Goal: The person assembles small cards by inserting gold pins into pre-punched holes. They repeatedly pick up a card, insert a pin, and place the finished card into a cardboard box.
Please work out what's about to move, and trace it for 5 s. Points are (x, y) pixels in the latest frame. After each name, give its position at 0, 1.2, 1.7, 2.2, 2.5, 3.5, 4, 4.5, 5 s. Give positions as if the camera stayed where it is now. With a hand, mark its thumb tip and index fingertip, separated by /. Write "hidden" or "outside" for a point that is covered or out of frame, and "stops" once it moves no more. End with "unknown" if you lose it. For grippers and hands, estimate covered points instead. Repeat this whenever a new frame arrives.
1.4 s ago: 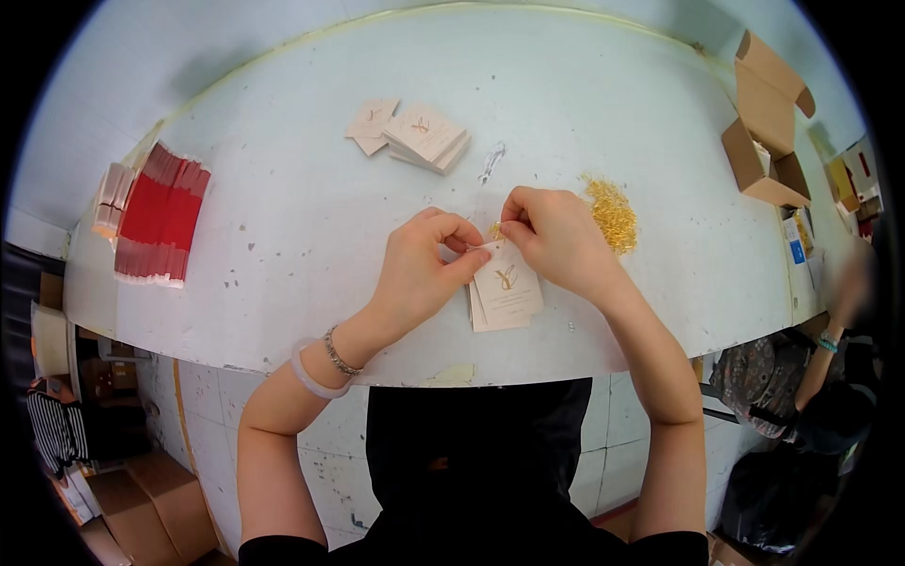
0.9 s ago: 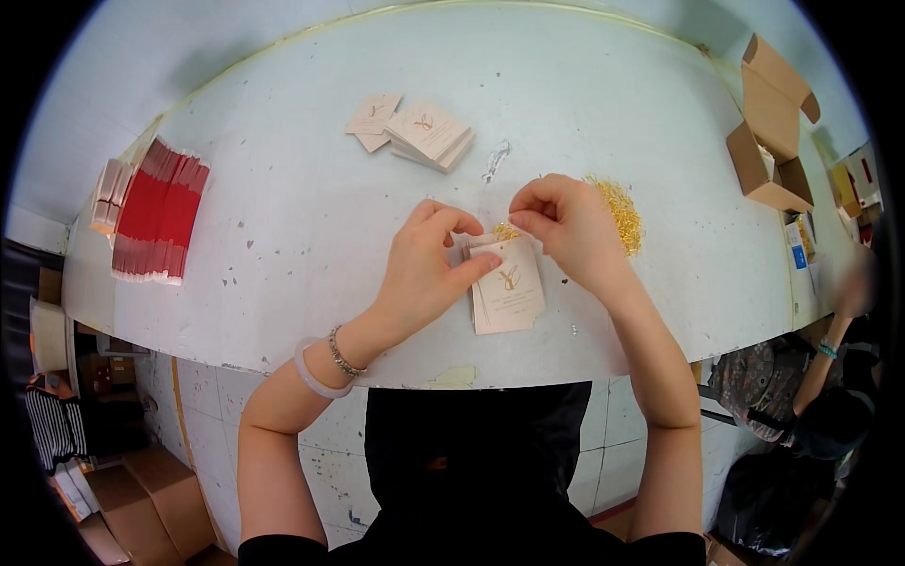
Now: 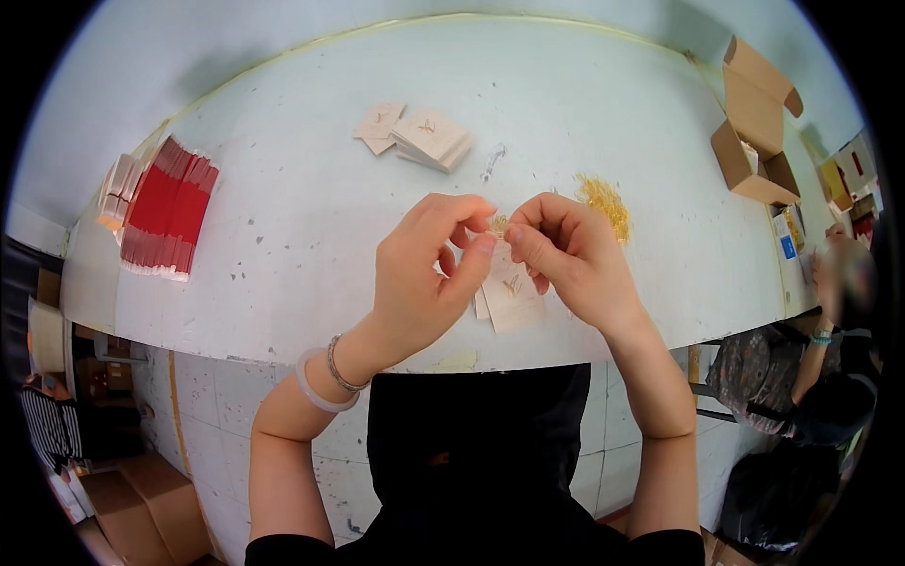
cream card with gold logo: (379, 120) (379, 120) (376, 119) (341, 117) (432, 198) (471, 212) (455, 266) (489, 316) (487, 311)
small gold pin: (499, 226) (546, 205) (538, 202) (526, 195) (460, 176) (497, 183) (458, 208) (506, 277) (506, 267)
left hand: (479, 238)/(483, 232) (364, 115)/(351, 111) (378, 131)/(363, 102) (342, 112)/(336, 94) (448, 195)/(424, 178) (482, 202)/(482, 189) (456, 215)/(446, 211) (499, 281)/(494, 275) (499, 276)/(492, 268)
right hand: (511, 230)/(509, 243) (559, 184)/(549, 201) (548, 189)/(540, 206) (532, 188)/(528, 204) (470, 177)/(472, 192) (504, 166)/(504, 183) (538, 266)/(554, 235) (526, 248)/(536, 248) (518, 249)/(534, 251)

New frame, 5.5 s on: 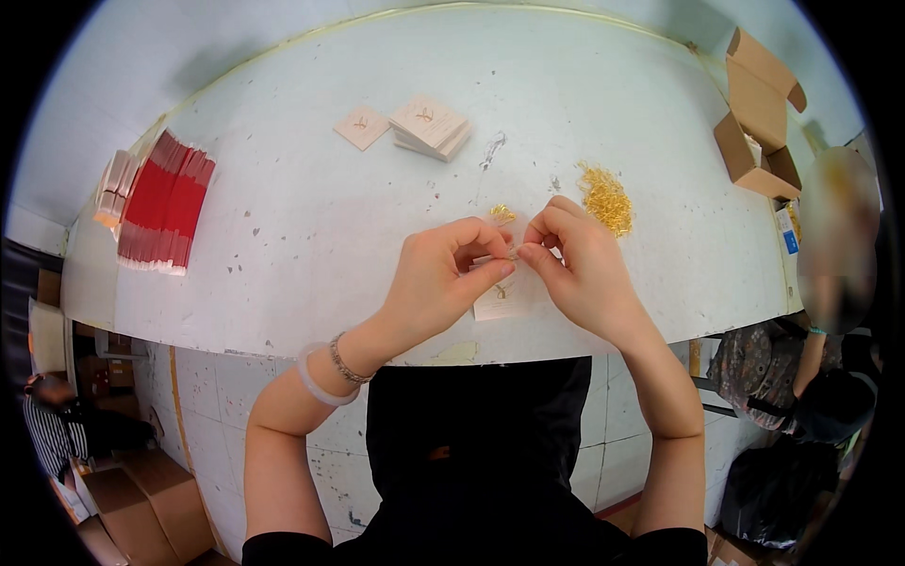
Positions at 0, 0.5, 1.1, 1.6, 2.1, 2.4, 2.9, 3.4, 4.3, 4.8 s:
stack of cream cards with gold pins: (514, 272) (514, 272) (514, 272) (498, 261) (509, 254) (515, 245) (610, 192) (756, 174) (799, 147) (773, 161)
small gold pin: (513, 255) (517, 252) (501, 223) hidden hidden hidden hidden hidden hidden hidden
left hand: (507, 267)/(501, 263) (518, 265)/(509, 239) (494, 272)/(464, 214) (490, 278)/(458, 227) (501, 269)/(488, 218) (503, 251)/(496, 213) (544, 209)/(542, 161) (674, 177)/(680, 140) (786, 141)/(790, 137) (788, 135)/(787, 103)
right hand: (525, 249)/(539, 250) (526, 251)/(537, 247) (510, 222)/(523, 227) (504, 223)/(511, 221) (506, 214)/(516, 217) (518, 194)/(520, 181) (573, 209)/(579, 172) (690, 185)/(677, 177) (786, 147)/(784, 145) (768, 168)/(766, 161)

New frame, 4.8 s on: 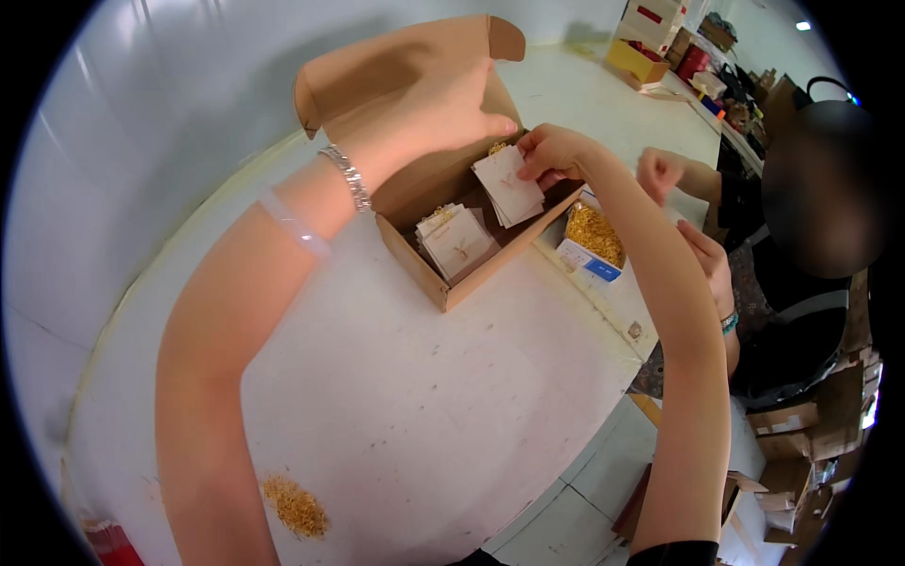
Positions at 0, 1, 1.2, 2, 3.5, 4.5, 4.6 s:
stack of cream cards with gold pins: (509, 184) (501, 210) (498, 212) (493, 207) hidden hidden hidden
thick stack of cream cards: (175, 500) (175, 500) (175, 500) (175, 500) (175, 500) (212, 559) outside
left hand: (505, 130)/(484, 71) (463, 172)/(465, 146) (460, 181)/(472, 157) (458, 242)/(460, 248) (151, 543)/(137, 524) outside outside
right hand: (518, 178)/(512, 167) (509, 201)/(503, 188) (509, 205)/(502, 186) (498, 206)/(494, 195) (482, 149)/(470, 128) (218, 552)/(195, 512) (225, 557)/(207, 526)

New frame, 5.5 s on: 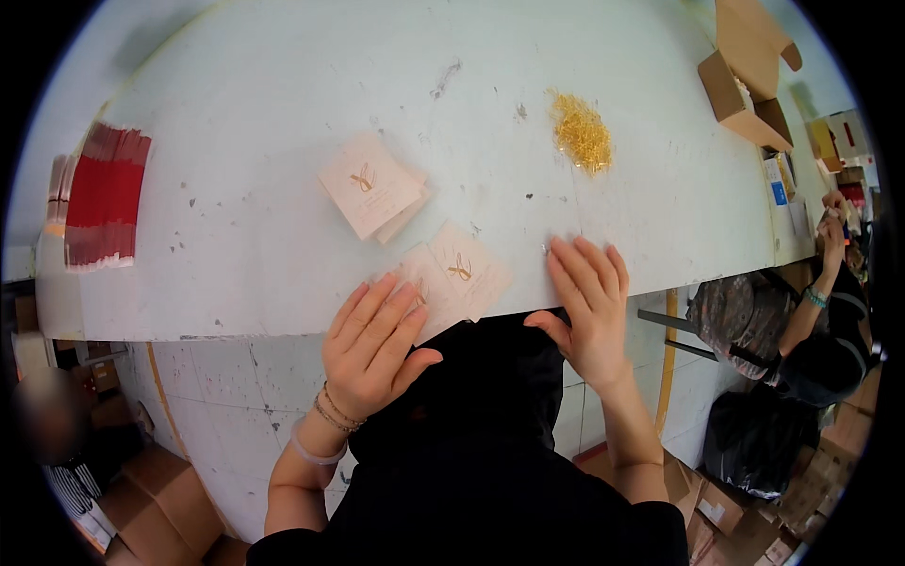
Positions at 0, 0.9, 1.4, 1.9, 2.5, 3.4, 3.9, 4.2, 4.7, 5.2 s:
cream card with gold logo: (424, 294) (411, 287) (411, 287) (411, 287) (411, 287) (411, 287) (413, 296) (425, 306) (460, 322) (569, 295)
small gold pin: hidden (463, 325) (442, 335) (427, 340) (425, 337) (422, 341) (459, 303) (437, 300) (467, 316) (568, 256)
left hand: (440, 344)/(417, 308) (445, 329)/(448, 321) (430, 341)/(430, 337) (418, 333)/(422, 341) (418, 322)/(421, 337) (413, 327)/(423, 346) (406, 303)/(370, 265) (422, 319)/(408, 310) (434, 339)/(451, 321) (555, 301)/(553, 265)
right hand: (539, 307)/(556, 264) (467, 320)/(470, 323) (459, 325)/(455, 334) (443, 342)/(433, 331) (449, 336)/(438, 328) (438, 342)/(436, 331) (469, 303)/(466, 295) (449, 311)/(447, 295) (479, 324)/(479, 308) (568, 249)/(571, 250)

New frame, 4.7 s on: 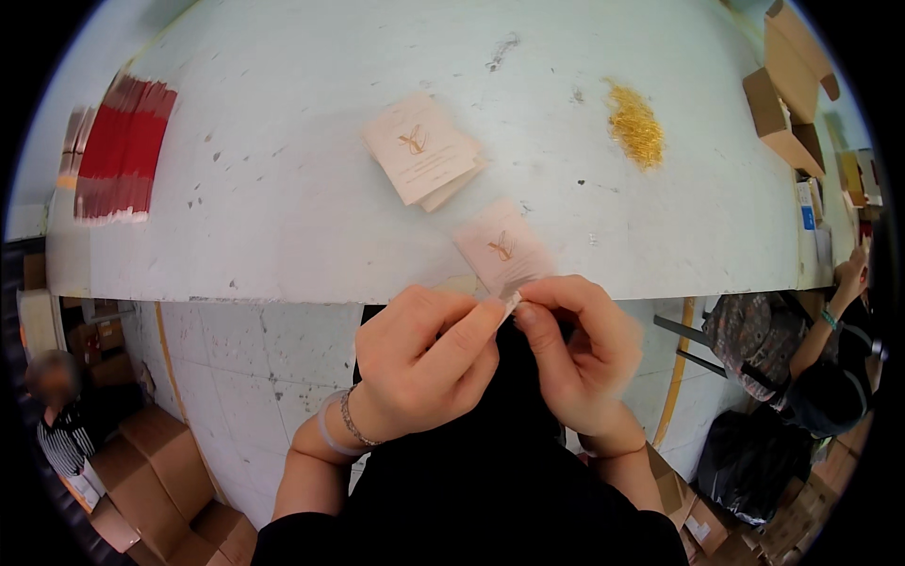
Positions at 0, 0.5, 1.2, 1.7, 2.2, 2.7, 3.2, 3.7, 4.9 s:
cream card with gold logo: (508, 304) (616, 287) (606, 255) (596, 230) stops
small gold pin: (515, 299) (619, 247) (583, 185) (591, 192) stops
small gold pin: hidden hidden hidden hidden (646, 122) (611, 149) (536, 232) (522, 268) (537, 249)
left hand: (471, 321)/(496, 303) (595, 293)/(598, 255) (572, 221)/(574, 206) (573, 252)/(584, 221) (557, 222)/(566, 196) (551, 211)/(549, 191) (517, 241)/(522, 229) (492, 267)/(512, 252) (493, 252)/(475, 217)
right hand: (522, 309)/(525, 292) (613, 241)/(616, 243) (579, 191)/(588, 194) (641, 135)/(638, 126) (652, 124)/(651, 121) (622, 142)/(618, 144) (542, 235)/(545, 230) (526, 269)/(530, 271) (544, 261)/(544, 248)

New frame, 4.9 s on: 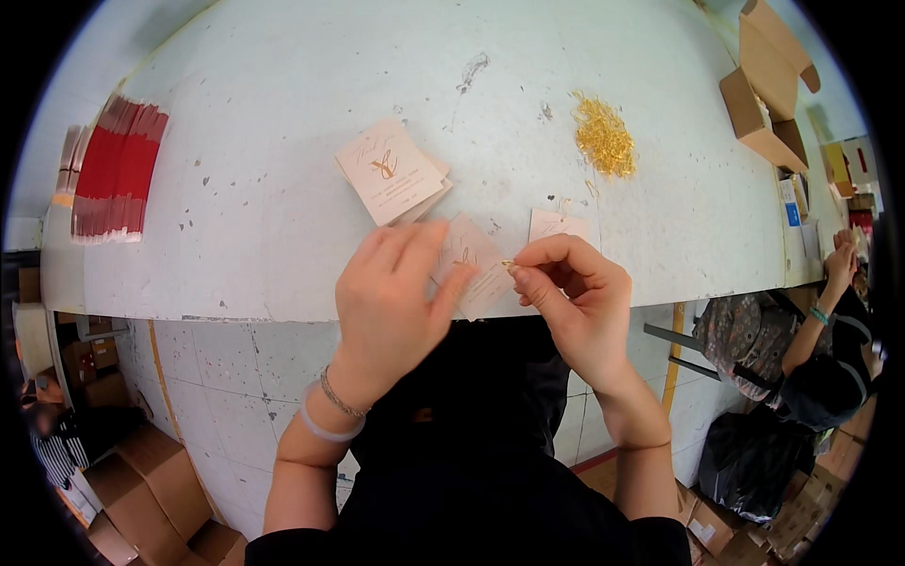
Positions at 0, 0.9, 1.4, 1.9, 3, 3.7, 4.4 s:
cream card with gold logo: (471, 266) (429, 283) (418, 256) (460, 261) (582, 248) (563, 222) (563, 222)
small gold pin: (509, 265) (457, 267) (439, 241) (477, 237) (559, 213) (562, 205) hidden
small gold pin: hidden hidden hidden hidden hidden (604, 175) (552, 245)
left hand: (467, 269)/(449, 236) (425, 275)/(405, 243) (431, 266)/(401, 235) (465, 268)/(444, 252) (538, 248)/(536, 211) (544, 242)/(539, 208) (537, 250)/(535, 244)
right hand: (517, 275)/(515, 263) (466, 266)/(470, 261) (449, 255)/(450, 250) (485, 248)/(487, 234) (569, 210)/(576, 206) (605, 183)/(612, 181) (562, 247)/(568, 246)

